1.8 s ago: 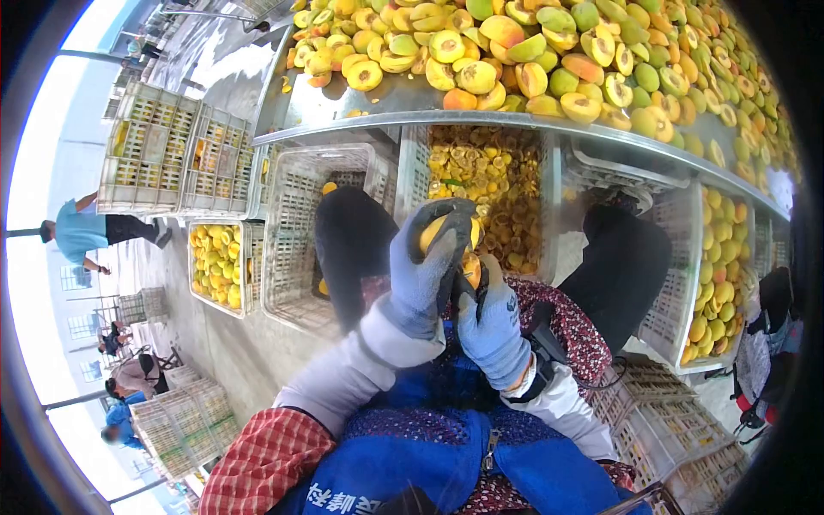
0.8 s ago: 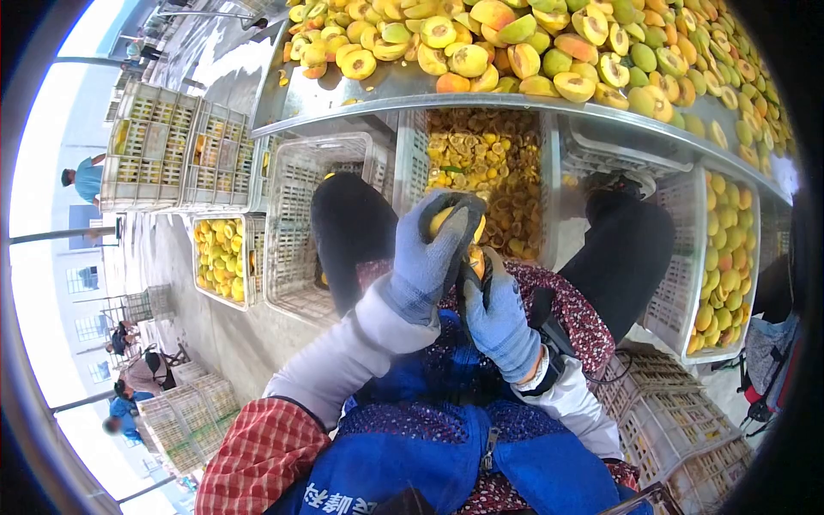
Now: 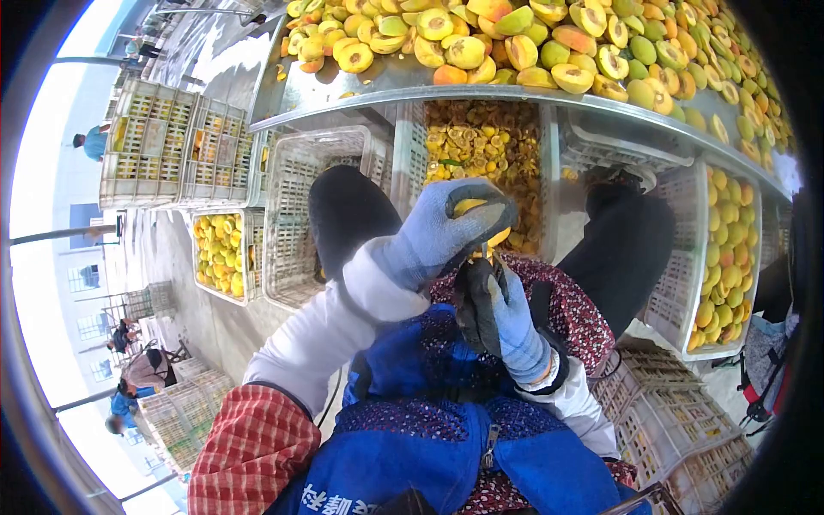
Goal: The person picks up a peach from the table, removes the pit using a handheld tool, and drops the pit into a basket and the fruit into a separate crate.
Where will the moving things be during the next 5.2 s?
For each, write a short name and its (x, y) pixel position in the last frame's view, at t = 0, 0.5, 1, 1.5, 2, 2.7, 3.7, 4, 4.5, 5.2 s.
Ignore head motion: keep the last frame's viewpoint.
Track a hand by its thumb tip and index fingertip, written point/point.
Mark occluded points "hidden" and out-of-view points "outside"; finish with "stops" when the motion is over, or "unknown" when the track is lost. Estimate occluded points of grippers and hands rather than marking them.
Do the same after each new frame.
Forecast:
pitting tool with wooden handle: (484, 256) (495, 236) (482, 220) (492, 191) (447, 216) (466, 255) (471, 272) (464, 295) (486, 255) (464, 223)
yellow peach half: (479, 219) (420, 206) (332, 156) (332, 156) (332, 156) (332, 156) hidden hidden hidden hidden
yellow peach half: (355, 57) (355, 57) (355, 57) (378, 81) (436, 187) (452, 217) (465, 226) (476, 237) (453, 233) hidden
left hand: (506, 215)/(507, 209) (390, 181)/(425, 183) (335, 93)/(325, 89) (386, 84)/(375, 64) (409, 163)/(431, 159) (456, 211)/(461, 198) (468, 218)/(474, 195) (459, 212)/(466, 198) (423, 205)/(443, 201) (401, 61)/(382, 49)
right hand: (479, 271)/(467, 270) (510, 229)/(483, 253) (493, 212)/(474, 238) (496, 195)/(479, 206) (451, 242)/(463, 214) (461, 279)/(472, 242) (489, 260)/(471, 300) (486, 278)/(461, 315) (488, 273)/(479, 262) (467, 235)/(457, 240)

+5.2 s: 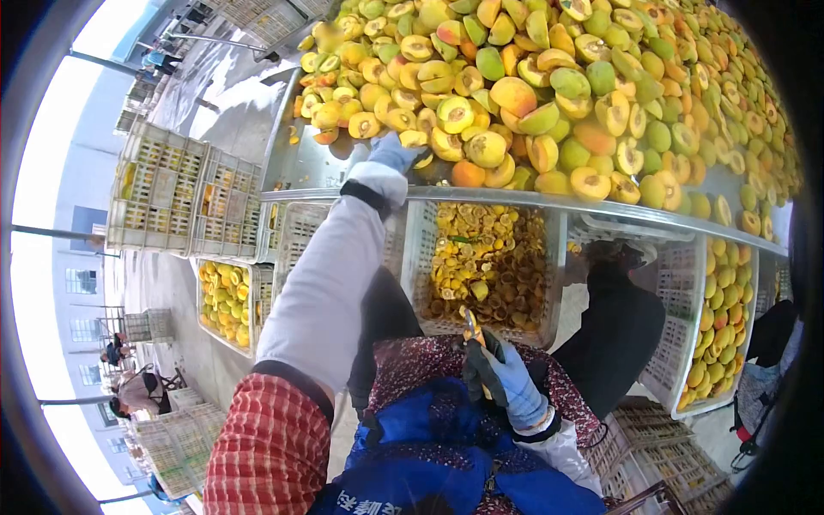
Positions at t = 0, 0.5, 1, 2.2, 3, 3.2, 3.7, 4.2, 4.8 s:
pitting tool with wooden handle: (474, 332) (465, 317) (471, 355) (470, 375) (483, 378) (484, 378) (472, 400) (464, 399) (482, 381)
yellow peach half: (415, 145) (450, 295) (446, 325) (456, 346) (487, 355) (488, 354) (473, 355) (470, 362) (305, 310)
left hand: (419, 149)/(399, 130) (428, 265)/(452, 271) (455, 326)/(456, 300) (465, 346)/(468, 330) (508, 367)/(514, 348) (503, 362)/(511, 342) (490, 369)/(502, 347) (468, 355)/(482, 346) (289, 285)/(289, 280)
right hand: (476, 345)/(466, 346) (472, 334)/(481, 314) (465, 371)/(481, 352) (463, 395)/(476, 364) (477, 397)/(467, 380) (489, 390)/(477, 382) (485, 393)/(469, 405) (479, 388)/(461, 414) (492, 365)/(470, 388)

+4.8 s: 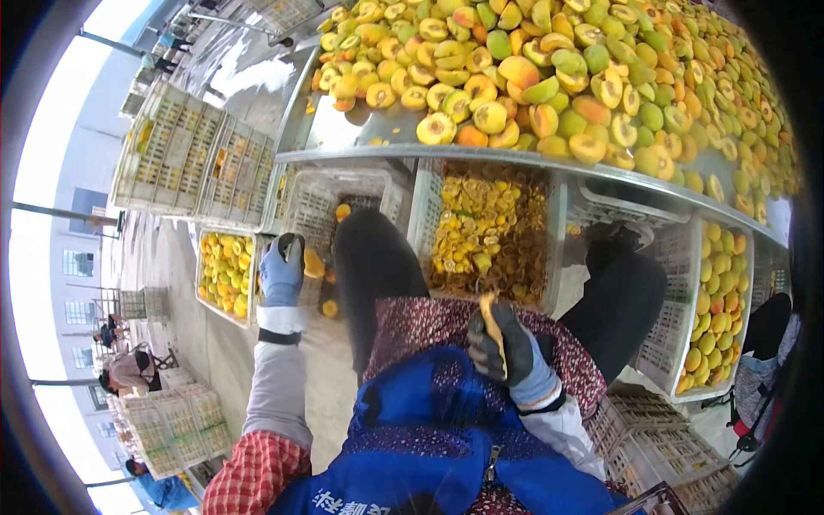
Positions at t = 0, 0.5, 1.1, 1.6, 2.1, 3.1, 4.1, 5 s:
pitting tool with wooden handle: (491, 321) (513, 276) (516, 255) (493, 309) (490, 314) (485, 320) (483, 345) (493, 300)
yellow peach half: (435, 129) (439, 123) (475, 258) (477, 288) (490, 288) (490, 297) (479, 299) hidden
left hand: (299, 233)/(299, 231) (448, 131)/(433, 110) (457, 231)/(474, 227) (475, 275)/(482, 259) (497, 280)/(499, 270) (501, 288)/(504, 276) (465, 279)/(473, 266) (465, 136)/(447, 116)
right hand: (501, 304)/(479, 328) (521, 269)/(501, 289) (499, 283)/(510, 255) (482, 328)/(497, 308) (483, 343)/(489, 315) (496, 324)/(483, 344) (509, 335)/(485, 367) (496, 299)/(476, 307)

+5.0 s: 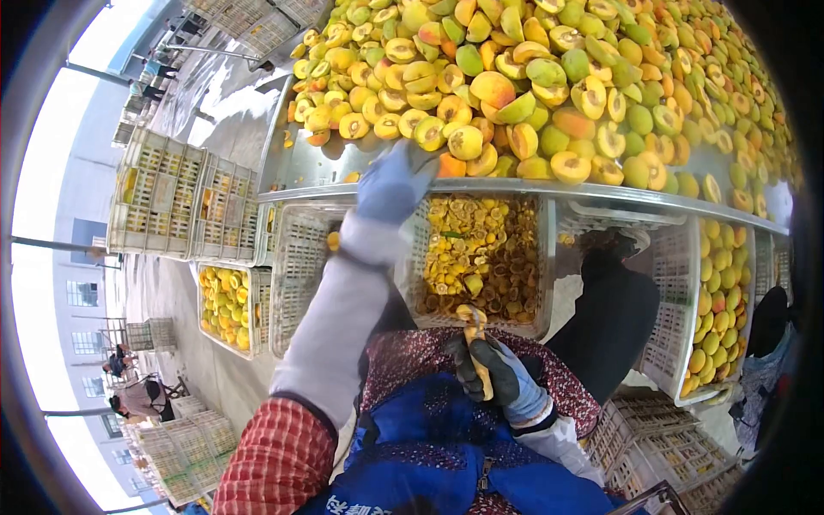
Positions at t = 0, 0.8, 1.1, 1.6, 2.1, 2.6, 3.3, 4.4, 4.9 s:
pitting tool with wooden handle: (475, 339) (482, 302) (450, 339) (459, 352) (468, 351) (468, 348) (459, 362) (488, 316) (489, 294)
yellow peach half: (465, 142) (432, 278) (431, 318) (442, 331) (449, 328) (453, 326) (457, 332) hidden hidden
green-yellow peach half: (430, 133) (430, 133) (430, 133) (430, 133) (430, 133) (430, 133) (430, 133) (436, 129) (446, 293)
left hand: (436, 172)/(417, 150) (425, 284)/(441, 250) (421, 298)/(443, 287) (434, 319)/(451, 302) (454, 326)/(460, 307) (462, 322)/(478, 302) (450, 305)/(469, 314) (445, 140)/(419, 113) (440, 278)/(447, 271)
right hand: (478, 339)/(459, 346) (479, 318)/(473, 314) (449, 362)/(460, 329) (455, 376)/(464, 344) (458, 375)/(472, 340) (462, 369)/(467, 342) (473, 348)/(460, 379) (499, 312)/(478, 338) (490, 300)/(476, 307)

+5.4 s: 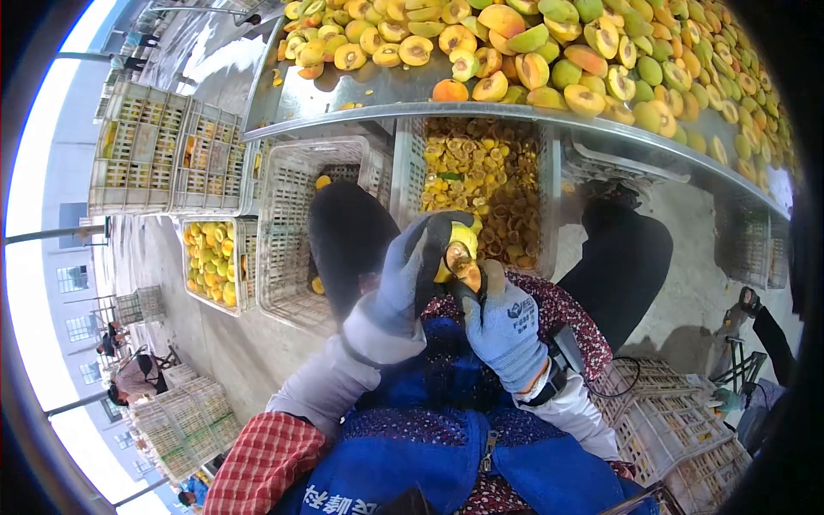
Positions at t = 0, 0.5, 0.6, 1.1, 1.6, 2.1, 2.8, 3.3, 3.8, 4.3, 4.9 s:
pitting tool with wooden handle: (467, 272) (477, 287) (481, 290) (489, 295) (492, 302) (529, 272) (519, 238) (536, 241) (490, 278) (500, 297) (502, 282)
green-yellow peach half: (457, 248) (467, 258) (469, 258) (473, 268) (500, 268) (424, 249) hidden hidden hidden hidden hidden
orange peach half: (449, 91) (449, 91) (449, 91) (449, 91) (449, 91) (449, 91) (459, 86) (461, 75) (482, 259) (505, 277) (505, 258)
left hand: (435, 227)/(461, 220) (469, 244)/(476, 236) (475, 248)/(479, 238) (485, 262)/(486, 239) (508, 262)/(517, 251) (394, 210)/(425, 212) (469, 96)/(438, 80) (470, 93)/(447, 65) (473, 233)/(477, 213) (477, 260)/(497, 230) (490, 246)/(501, 221)
right hand: (466, 295)/(476, 266) (471, 313)/(486, 274) (473, 315)/(489, 276) (477, 317)/(491, 279) (504, 306)/(478, 323) (544, 263)/(529, 284) (530, 231)/(508, 256) (544, 240)/(519, 255) (488, 307)/(501, 272) (493, 327)/(509, 282) (496, 307)/(512, 268)

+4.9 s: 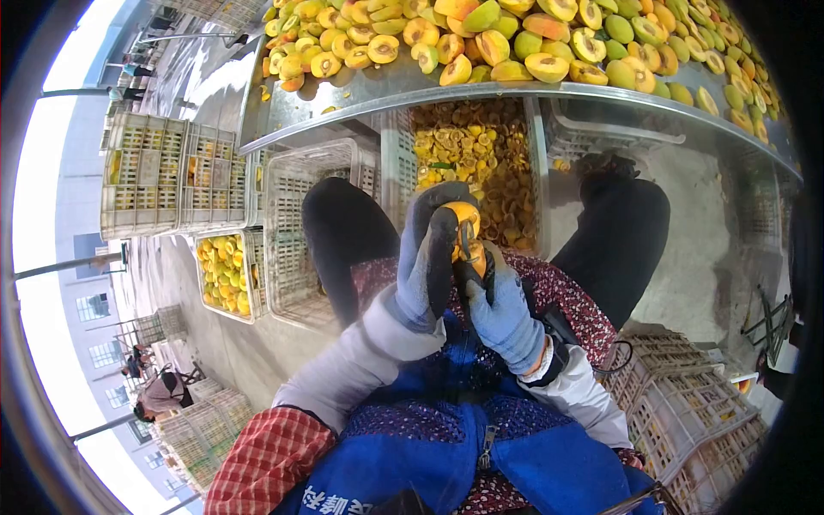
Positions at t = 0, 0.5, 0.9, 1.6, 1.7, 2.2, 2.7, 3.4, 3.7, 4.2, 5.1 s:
pitting tool with wooden handle: (474, 256) (485, 258) (482, 266) (482, 266) (482, 268) (483, 268) (456, 265) (442, 275) (449, 278) (466, 264) (486, 203)
orange peach half: (460, 227) (472, 233) (471, 245) (460, 231) (459, 232) (465, 228) (433, 231) (435, 248) (433, 254) (366, 232) hidden
left hand: (440, 216)/(457, 192) (451, 211)/(473, 198) (441, 228)/(459, 211) (458, 233)/(455, 206) (458, 234)/(455, 208) (482, 218)/(484, 208) (449, 224)/(457, 212) (446, 237)/(455, 222) (434, 230)/(447, 220) (358, 212)/(374, 198) (399, 56)/(379, 37)
right hand: (471, 282)/(482, 241) (478, 278)/(490, 243) (473, 293)/(485, 261) (462, 290)/(483, 241) (462, 292)/(482, 243) (465, 292)/(464, 264) (455, 271)/(446, 288) (458, 266)/(445, 301) (459, 272)/(442, 297) (479, 250)/(456, 275) (496, 202)/(472, 221)

